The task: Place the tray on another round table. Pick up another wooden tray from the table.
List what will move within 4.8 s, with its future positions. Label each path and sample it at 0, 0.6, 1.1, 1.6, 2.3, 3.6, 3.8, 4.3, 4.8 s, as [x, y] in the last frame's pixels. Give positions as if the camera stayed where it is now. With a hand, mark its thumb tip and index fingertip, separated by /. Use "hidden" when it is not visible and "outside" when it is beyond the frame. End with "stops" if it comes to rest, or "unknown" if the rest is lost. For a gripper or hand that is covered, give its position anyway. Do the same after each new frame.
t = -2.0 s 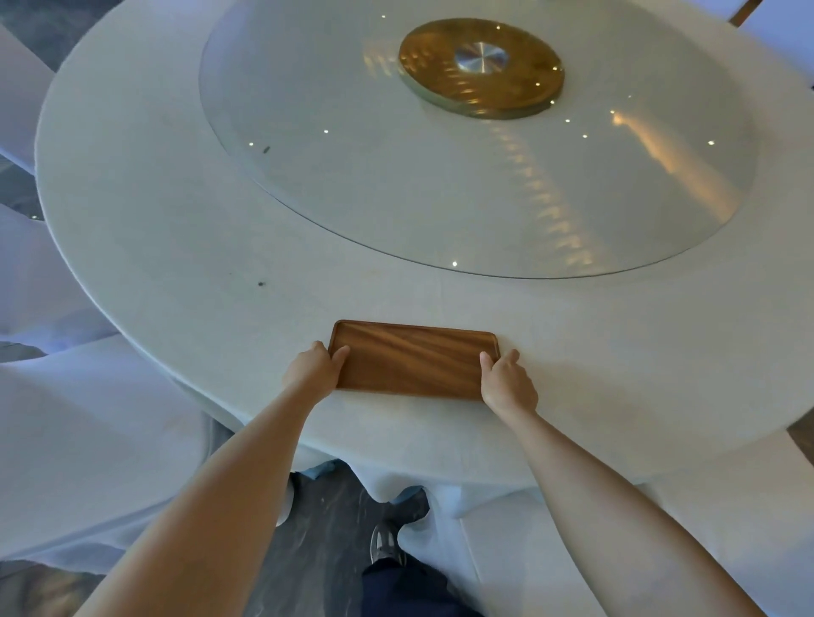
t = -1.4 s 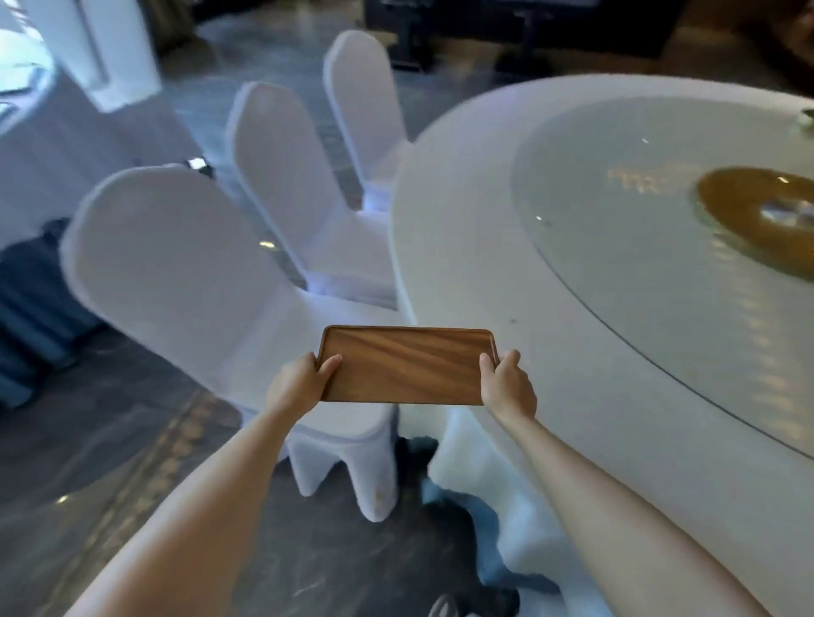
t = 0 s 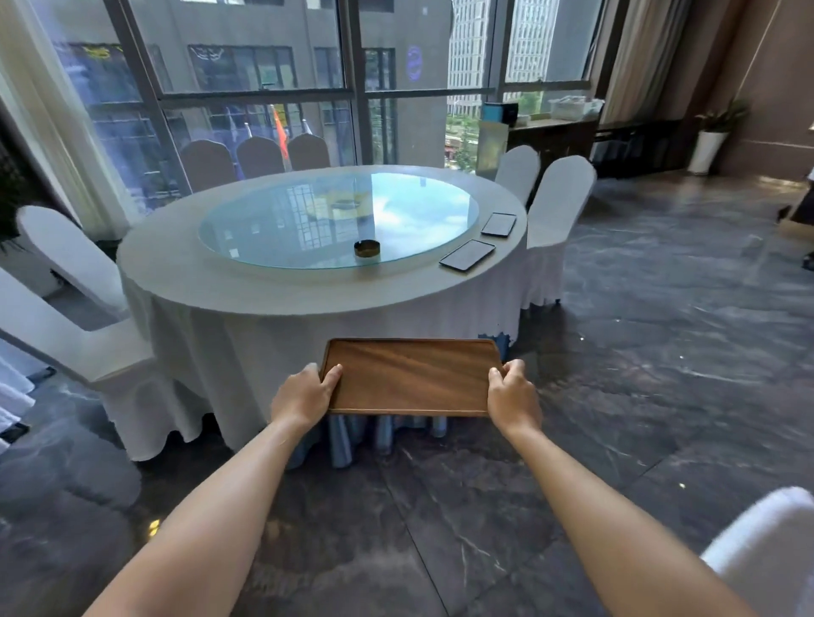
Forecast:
light brown wooden tray: [410, 377] [433, 274] [470, 254] [478, 248] [468, 253] [474, 249] stops
left hand: [336, 362]/[318, 390] [393, 268]/[386, 284] [434, 253]/[429, 269] [444, 254]/[443, 271] [443, 264]/[448, 280] [473, 233]/[472, 244] [483, 231]/[480, 243] [489, 234]/[489, 247] [481, 233]/[481, 246]
right hand: [498, 368]/[502, 372] [488, 270]/[491, 278] [511, 245]/[513, 251] [507, 234]/[509, 241] [481, 242]/[486, 243] [495, 217]/[493, 220] [505, 212]/[502, 213] [506, 214]/[508, 219] [506, 213]/[511, 220]

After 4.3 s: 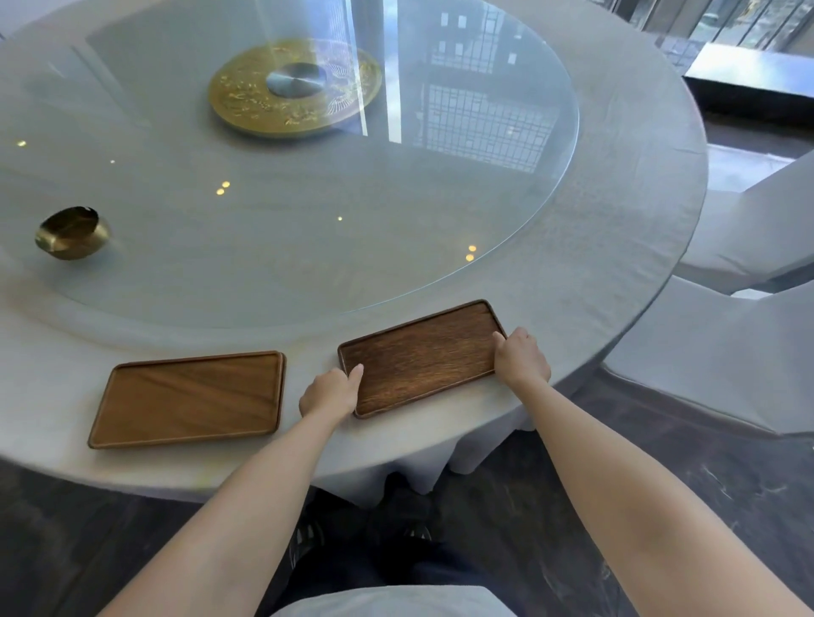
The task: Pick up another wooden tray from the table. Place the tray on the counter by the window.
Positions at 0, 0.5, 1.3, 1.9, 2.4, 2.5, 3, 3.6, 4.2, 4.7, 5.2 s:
dark brown wooden tray: [422, 357] [409, 354] [213, 376] [193, 394] [187, 398] [190, 397] [199, 394] [270, 390] [608, 461] outside outside
left hand: [355, 364]/[339, 389] [327, 352]/[319, 373] [116, 364]/[121, 386] [106, 380]/[107, 401] [104, 388]/[104, 413] [107, 388]/[106, 413] [134, 381]/[127, 401] [209, 355]/[192, 366] [549, 371]/[505, 362] outside outside
right hand: [499, 331]/[516, 339] [496, 331]/[501, 356] [305, 362]/[319, 382] [273, 382]/[287, 403] [273, 385]/[283, 404] [271, 382]/[289, 400] [262, 381]/[285, 403] [334, 401]/[349, 417] [714, 546]/[711, 566] outside outside

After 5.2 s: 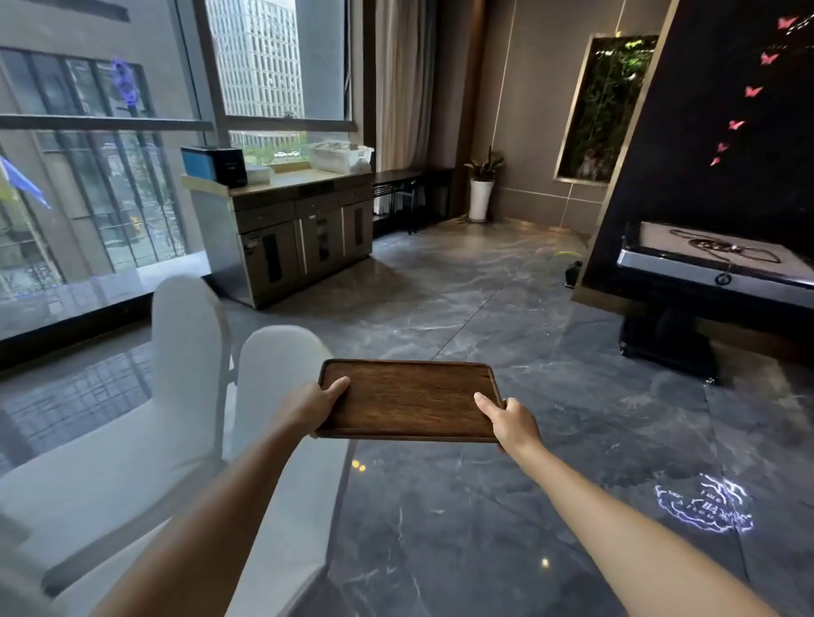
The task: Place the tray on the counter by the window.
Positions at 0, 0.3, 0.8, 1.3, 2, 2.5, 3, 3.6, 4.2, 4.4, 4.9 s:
dark brown wooden tray: [407, 399] [424, 327] [440, 258] [414, 222] [389, 189] [358, 181] [333, 174] [309, 169] [288, 170] [286, 173] [282, 175]
left hand: [345, 375]/[325, 409] [377, 310]/[361, 334] [410, 246]/[398, 264] [392, 213]/[384, 227] [373, 184]/[368, 194] [344, 177]/[340, 186] [321, 170]/[317, 178] [299, 166]/[296, 173] [277, 169]/[275, 176] [275, 172]/[272, 178] [272, 173]/[269, 180]
right hand: [474, 390]/[489, 417] [473, 320]/[482, 340] [473, 251]/[479, 263] [437, 217]/[442, 227] [405, 186]/[409, 192] [371, 176]/[374, 182] [344, 171]/[348, 174] [318, 165]/[322, 169] [297, 167]/[301, 169] [295, 169]/[299, 171] [291, 171]/[295, 176]

